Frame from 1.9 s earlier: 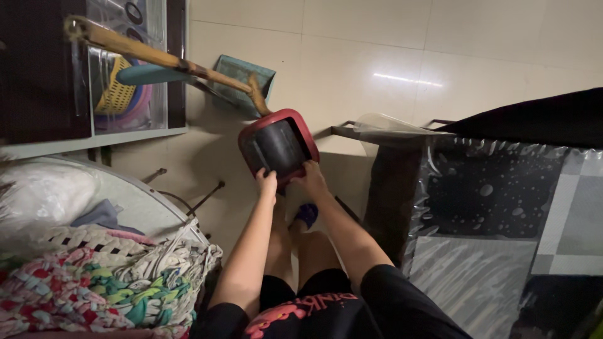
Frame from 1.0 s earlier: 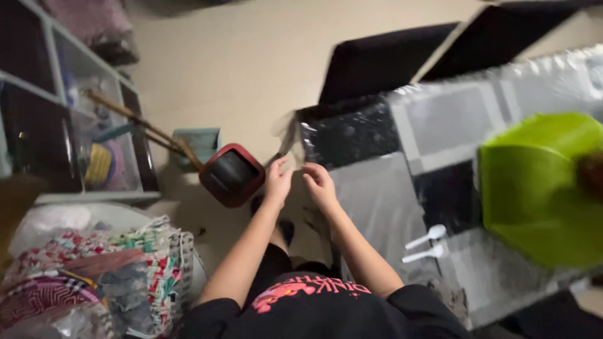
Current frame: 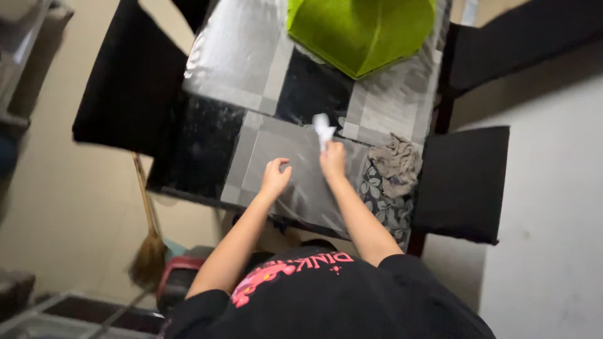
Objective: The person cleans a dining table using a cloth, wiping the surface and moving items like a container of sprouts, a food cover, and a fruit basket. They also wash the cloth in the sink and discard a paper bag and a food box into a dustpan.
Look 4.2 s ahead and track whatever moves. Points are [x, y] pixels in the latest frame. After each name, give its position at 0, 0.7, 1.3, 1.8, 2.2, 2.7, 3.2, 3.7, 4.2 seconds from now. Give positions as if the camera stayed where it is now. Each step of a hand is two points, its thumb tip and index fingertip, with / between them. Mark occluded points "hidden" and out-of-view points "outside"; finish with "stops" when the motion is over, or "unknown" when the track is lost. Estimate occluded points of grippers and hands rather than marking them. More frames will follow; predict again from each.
white plastic spoons: [324, 134] [290, 136] [270, 128] [298, 104] [305, 87] [324, 72] [298, 75] [245, 109] [220, 132]
gray-brown cleaning cloth: [396, 165] [399, 148] [326, 123] [357, 94] [341, 85] [399, 79] [311, 108] [333, 93] [252, 117]
left hand: [289, 169]/[286, 161] [289, 142]/[285, 132] [266, 135]/[264, 130] [294, 110]/[292, 105] [302, 91]/[300, 87] [322, 77]/[319, 74] [297, 82]/[295, 78] [245, 116]/[242, 113] [221, 140]/[219, 137]
right hand: [325, 151]/[327, 140] [378, 149]/[398, 140] [322, 145]/[333, 132] [352, 79]/[382, 69] [329, 69]/[358, 53] [395, 82]/[406, 67] [296, 119]/[296, 94] [323, 84]/[343, 75] [252, 131]/[250, 111]

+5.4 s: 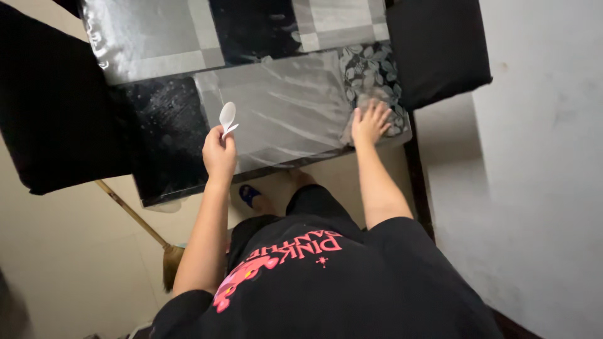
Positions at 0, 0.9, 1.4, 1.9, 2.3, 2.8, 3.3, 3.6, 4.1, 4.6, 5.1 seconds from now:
white plastic spoons: [227, 124] [215, 120] [346, 69] [359, 71] [401, 21] outside outside outside outside outside outside
gray-brown cleaning cloth: [371, 115] [251, 110] [374, 67] [372, 49] [367, 53] stops
left hand: [229, 132]/[225, 128] [218, 129]/[215, 127] [346, 77]/[342, 73] [360, 78]/[354, 78] [404, 31]/[397, 27] outside outside outside outside outside outside
right hand: [353, 107]/[370, 95] [242, 122]/[239, 99] [358, 75]/[369, 52] [356, 76]/[356, 56] [470, 65]/[459, 53] outside outside outside outside outside outside

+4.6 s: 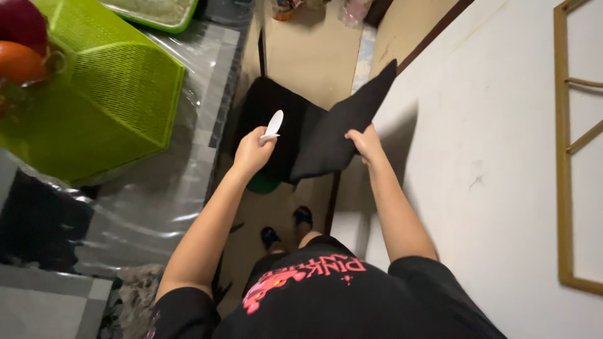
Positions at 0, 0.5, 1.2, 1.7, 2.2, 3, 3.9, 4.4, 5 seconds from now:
white plastic spoons: [271, 130] [259, 146] [258, 136] [218, 151] [154, 196] outside [98, 337] outside outside
gray-brown cleaning cloth: [139, 297] [139, 297] [139, 297] [139, 297] [139, 297] [139, 297] [147, 282] [107, 238] outside
black covered dining chair: [322, 132] [324, 133] [313, 149] [264, 169] [227, 156] stops
black covered dining chair: [193, 333] [193, 333] [193, 333] [193, 333] [193, 333] [197, 320] [226, 283] stops
left hand: [275, 136]/[271, 132] [261, 152]/[259, 147] [260, 144]/[258, 140] [224, 158]/[221, 156] [161, 201]/[157, 198] outside outside outside outside
right hand: [348, 132]/[352, 114] [351, 135]/[356, 121] [325, 171]/[325, 153] [258, 198]/[256, 186] [203, 188]/[205, 186] [209, 304]/[187, 304] [158, 282]/[141, 290] [134, 244]/[104, 256] outside

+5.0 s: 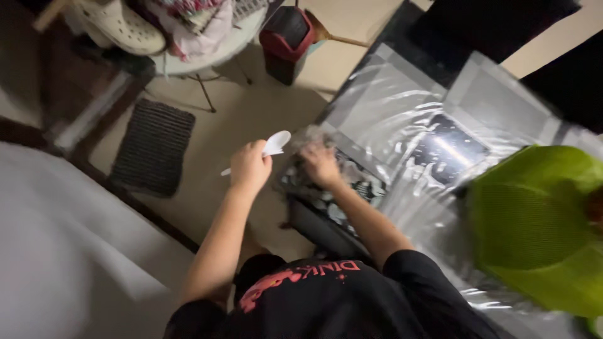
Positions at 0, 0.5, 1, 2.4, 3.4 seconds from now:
white plastic spoons: [273, 146] [254, 121] [294, 89] [441, 36] outside
gray-brown cleaning cloth: [309, 153] [344, 124] [372, 92] [434, 90] outside
left hand: [268, 157]/[265, 149] [247, 124]/[248, 117] [286, 88]/[289, 84] [438, 31]/[442, 34] outside
right hand: [309, 167]/[304, 153] [325, 120]/[334, 106] [350, 77]/[363, 68] [427, 77]/[443, 80] outside

